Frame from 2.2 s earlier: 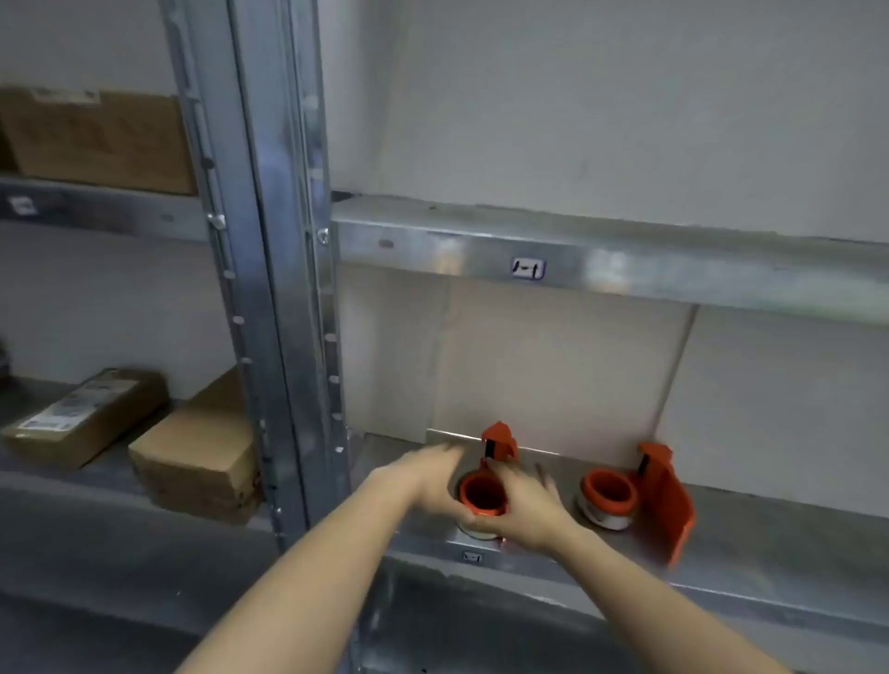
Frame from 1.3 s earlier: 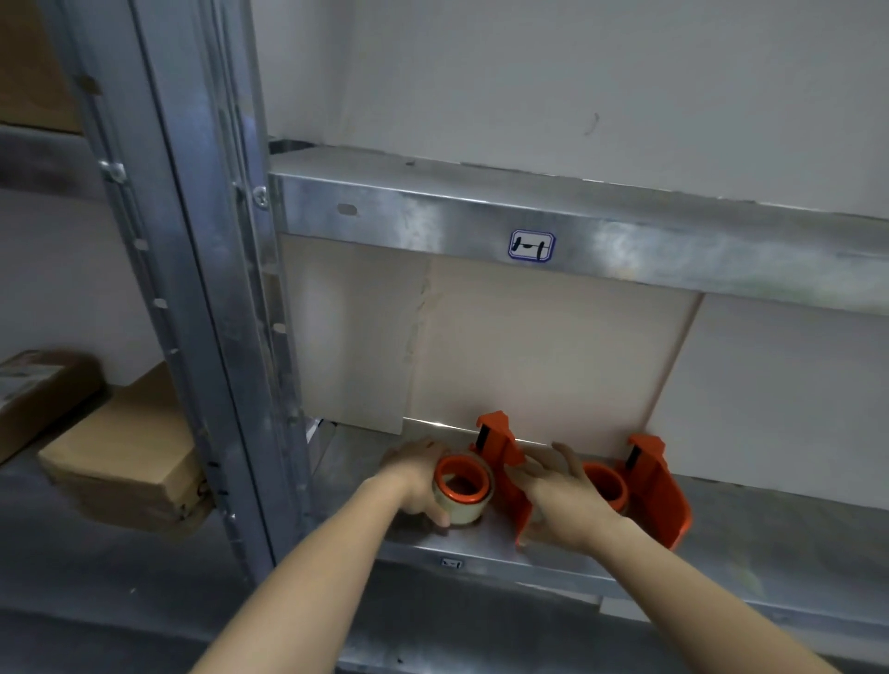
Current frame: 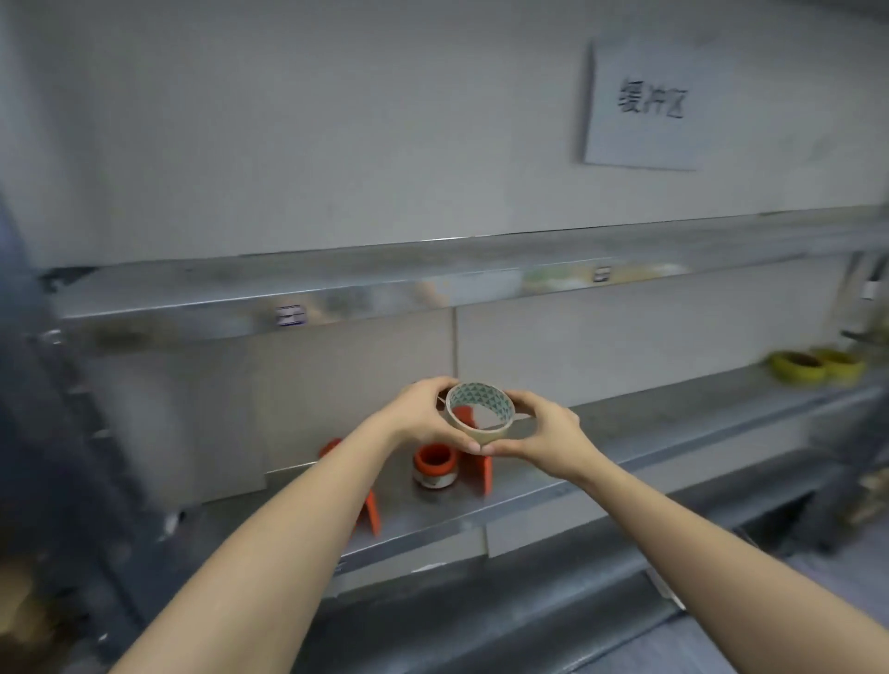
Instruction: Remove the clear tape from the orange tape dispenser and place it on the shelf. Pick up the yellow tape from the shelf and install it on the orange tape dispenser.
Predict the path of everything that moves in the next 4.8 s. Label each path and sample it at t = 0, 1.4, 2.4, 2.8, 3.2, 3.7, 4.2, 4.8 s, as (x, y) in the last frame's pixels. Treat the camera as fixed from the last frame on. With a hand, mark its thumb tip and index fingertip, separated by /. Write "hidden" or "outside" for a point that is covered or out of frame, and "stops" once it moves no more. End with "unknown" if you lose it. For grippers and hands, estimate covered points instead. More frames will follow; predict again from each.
clear tape roll with green-patterned core: (479, 413) (766, 334) (767, 376) (774, 371) (774, 371) (774, 371) (774, 371) hidden
yellow tape roll: (797, 367) (797, 367) (797, 367) (797, 367) (794, 360) (790, 364) (771, 345) (700, 391)
left hand: (477, 448)/(470, 392) (759, 359)/(732, 340) (772, 392)/(711, 370) (812, 363)/(768, 338) (811, 364)/(772, 346) (808, 376)/(776, 353) (802, 363)/(752, 327) (738, 417)/(679, 369)
right hand: (478, 448)/(495, 389) (785, 343)/(749, 336) (777, 388)/(745, 359) (841, 354)/(804, 336) (825, 355)/(807, 335) (827, 362)/(797, 341) (810, 349)/(774, 312) (753, 394)/(699, 360)

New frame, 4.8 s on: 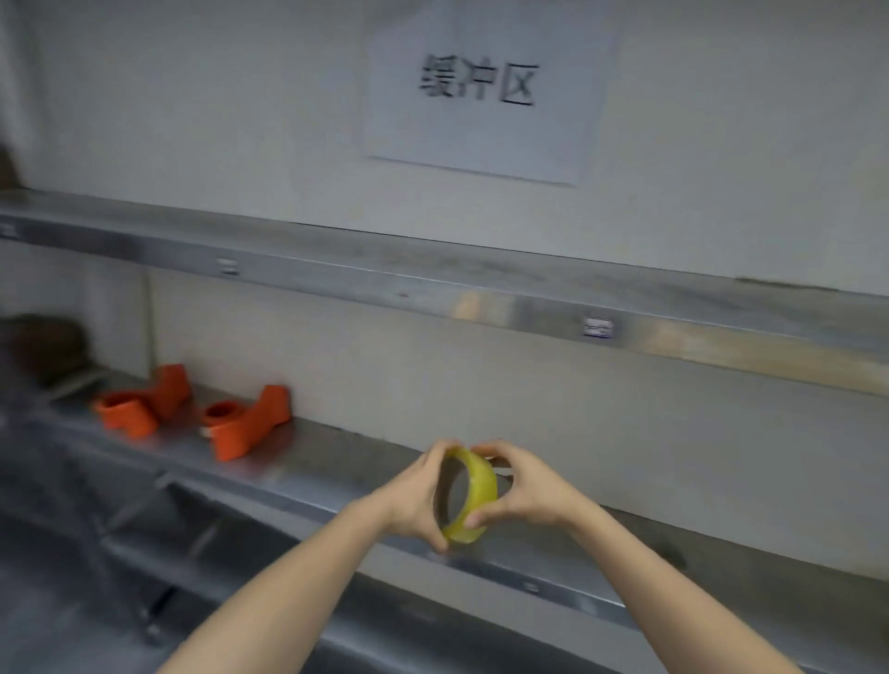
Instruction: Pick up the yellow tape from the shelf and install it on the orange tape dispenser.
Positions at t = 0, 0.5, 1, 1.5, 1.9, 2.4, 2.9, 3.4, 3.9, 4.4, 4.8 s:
yellow tape roll: (467, 495) (231, 453) (182, 380) (137, 391) (106, 379) (85, 416) (82, 419) (110, 414) (120, 413) (110, 398) (117, 386)
orange tape dispenser: (144, 404) (144, 404) (144, 404) (144, 404) (144, 404) (144, 404) (144, 404) (144, 404) (144, 404) (151, 398) (103, 400)
left hand: (452, 548)/(456, 451) (202, 507)/(215, 415) (149, 349)/(156, 348) (99, 365)/(115, 353) (70, 374)/(96, 341) (53, 386)/(57, 388) (69, 369)/(60, 373) (83, 363)/(95, 365) (101, 406)/(131, 352) (122, 422)/(153, 377) (81, 397)/(136, 366)
right hand: (464, 524)/(471, 451) (189, 430)/(221, 402) (166, 366)/(176, 330) (114, 367)/(130, 331) (17, 375)/(97, 343) (33, 414)/(65, 375) (45, 396)/(77, 378) (91, 374)/(83, 375) (103, 373)/(99, 375) (91, 359)/(91, 361) (103, 347)/(94, 348)

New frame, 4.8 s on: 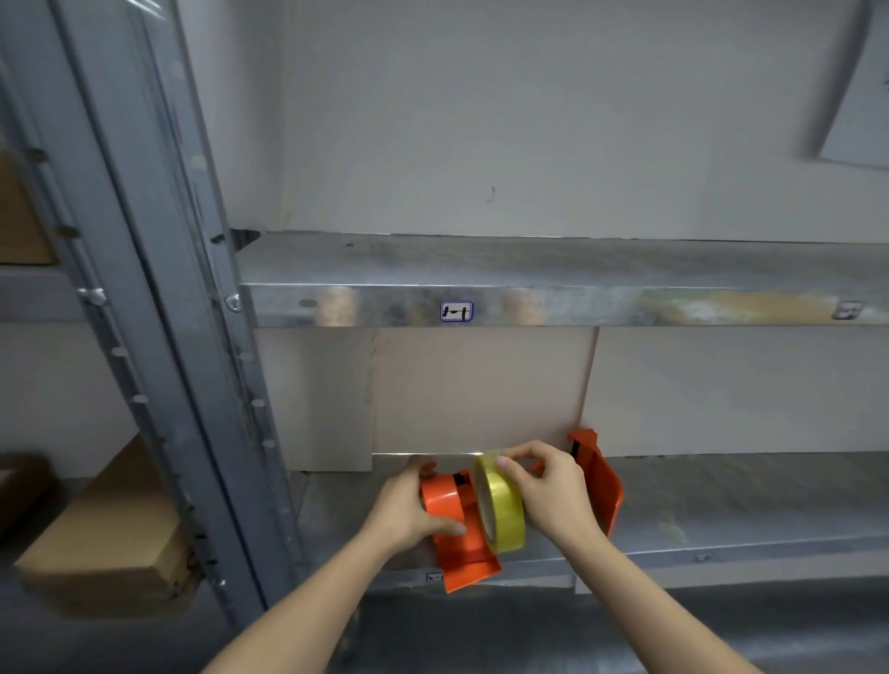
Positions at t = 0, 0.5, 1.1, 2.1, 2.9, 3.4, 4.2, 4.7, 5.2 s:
yellow tape roll: (499, 503) (519, 517) (539, 532) (586, 554) (603, 548) (608, 530) (626, 551) (641, 551) (673, 559)
orange tape dispenser: (460, 528) (504, 542) (524, 567) (584, 569) (593, 544) (602, 517) (615, 530) (654, 517) (664, 511)
left hand: (473, 537)/(436, 466) (522, 535)/(475, 465) (552, 543)/(487, 463) (593, 591)/(524, 488) (619, 606)/(567, 479) (619, 578)/(586, 444) (621, 602)/(608, 462) (646, 592)/(647, 466) (686, 592)/(689, 475)
right hand: (496, 457)/(500, 463) (514, 464)/(515, 470) (544, 476)/(548, 485) (587, 511)/(590, 512) (601, 496)/(606, 499) (600, 470)/(611, 477) (621, 483)/(629, 488) (638, 458)/(656, 468) (657, 441)/(672, 448)

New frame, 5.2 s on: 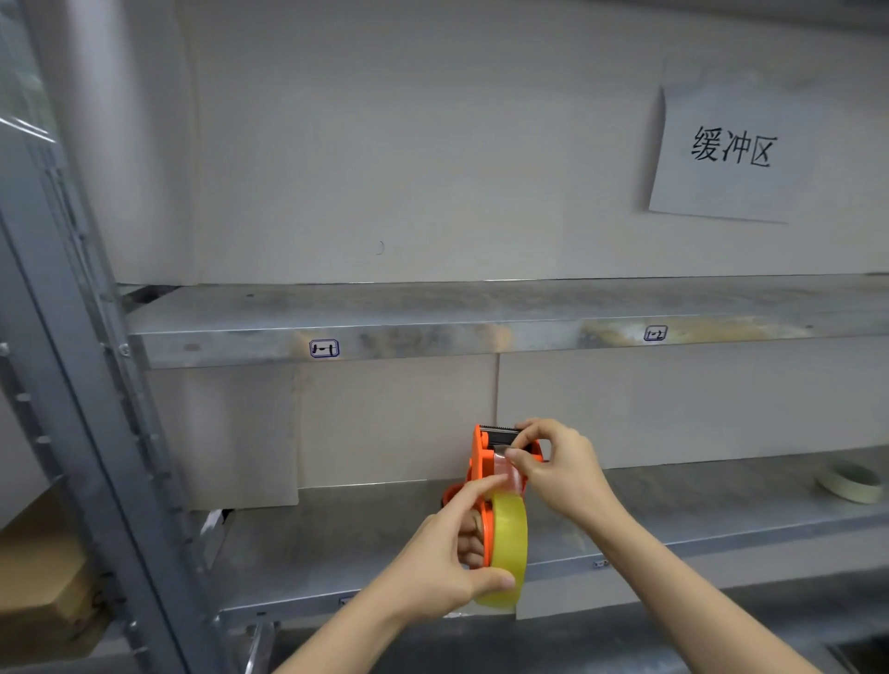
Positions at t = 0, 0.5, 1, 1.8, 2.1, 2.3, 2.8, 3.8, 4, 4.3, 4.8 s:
yellow tape roll: (507, 549) (505, 564) (494, 574) (493, 580) (516, 580) (534, 582) (526, 573) (520, 596) (523, 588) (525, 589) (511, 604)
orange tape dispenser: (497, 507) (498, 517) (487, 523) (490, 531) (514, 531) (530, 534) (525, 526) (528, 543) (528, 537) (527, 539) (512, 550)
left hand: (514, 575)/(516, 474) (516, 582)/(522, 499) (499, 580)/(513, 511) (518, 588)/(484, 468) (541, 586)/(494, 472) (560, 586)/(524, 476) (552, 596)/(510, 470) (524, 548)/(504, 501) (540, 582)/(503, 482) (545, 607)/(494, 463) (532, 633)/(478, 476)

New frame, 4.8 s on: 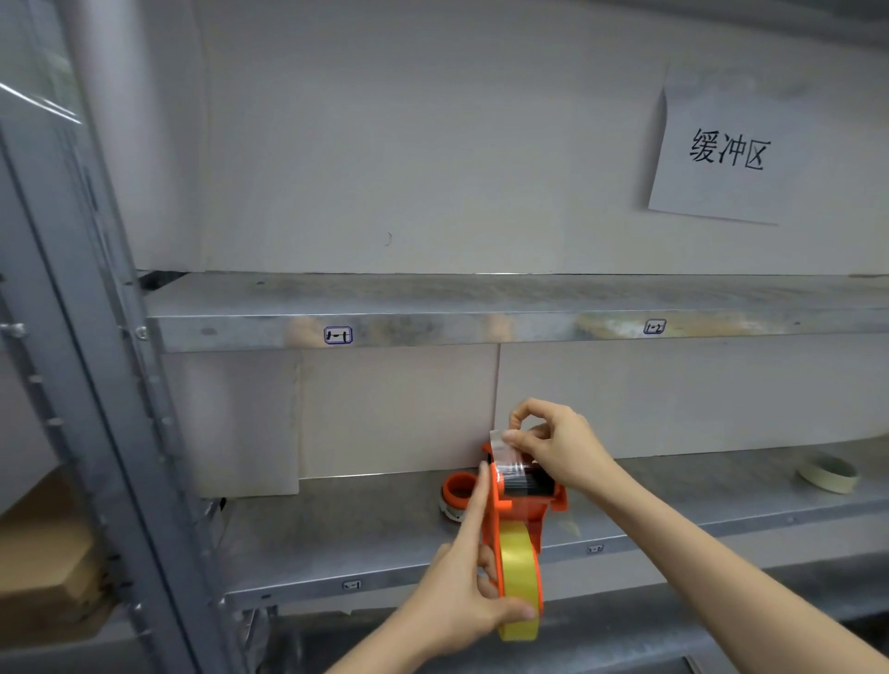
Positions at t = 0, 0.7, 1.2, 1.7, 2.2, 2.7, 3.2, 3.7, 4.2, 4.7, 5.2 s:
yellow tape roll: (518, 580) (503, 583) (502, 582) (504, 585) (496, 578) (453, 540) (429, 544) (373, 550) (352, 528) stops
orange tape dispenser: (520, 529) (512, 536) (512, 531) (515, 531) (509, 522) (487, 497) (459, 513) (403, 521) (376, 507) (366, 509) (364, 504)
left hand: (538, 607)/(487, 460) (525, 621)/(484, 466) (523, 615)/(483, 462) (525, 611)/(478, 459) (512, 596)/(467, 456) (459, 550)/(448, 461) (426, 528)/(432, 495) (377, 599)/(377, 498) (347, 565)/(351, 486) (340, 551)/(338, 494) (341, 538)/(315, 484)
right hand: (502, 432)/(514, 437) (501, 437)/(513, 441) (506, 458)/(505, 457) (509, 430)/(499, 445) (524, 505)/(506, 456) (511, 497)/(495, 442) (470, 487)/(464, 462) (401, 486)/(412, 439) (368, 468)/(376, 430) (358, 464)/(380, 434) (372, 467)/(395, 459)

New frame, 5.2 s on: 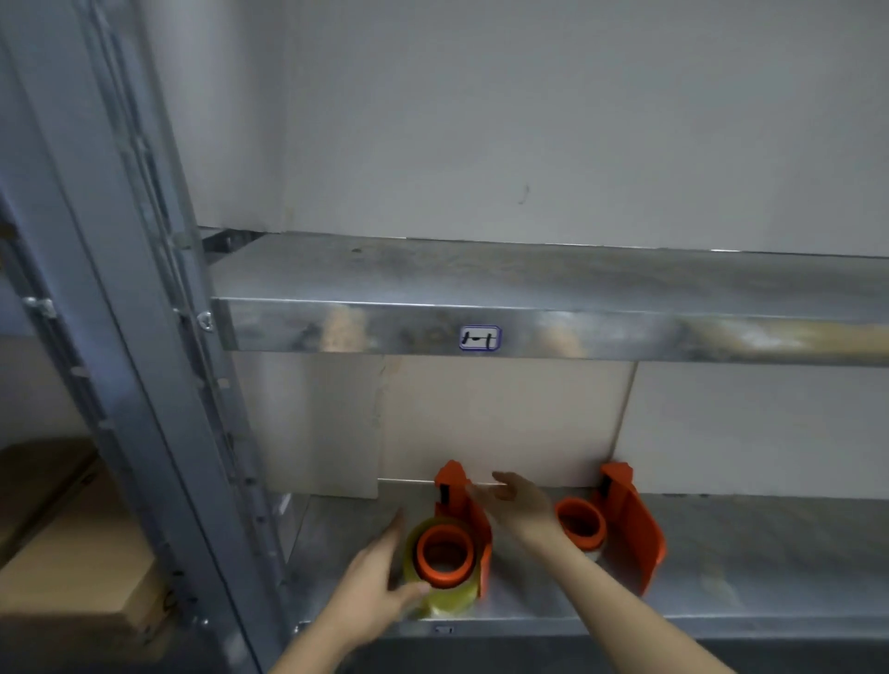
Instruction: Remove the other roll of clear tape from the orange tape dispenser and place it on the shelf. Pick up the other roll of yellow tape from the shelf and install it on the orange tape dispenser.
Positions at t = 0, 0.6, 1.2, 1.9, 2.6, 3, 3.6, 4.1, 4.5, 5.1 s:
clear tape roll with white core: (583, 543) (583, 543) (591, 538) (637, 464) outside outside outside outside stops
left hand: (435, 578)/(400, 499) (639, 550)/(589, 445) (614, 566)/(547, 483) (666, 512)/(590, 430) outside outside outside outside outside outside
right hand: (469, 487)/(492, 474) (653, 520)/(666, 463) (600, 546)/(610, 507) (652, 496)/(657, 446) outside outside outside outside outside outside

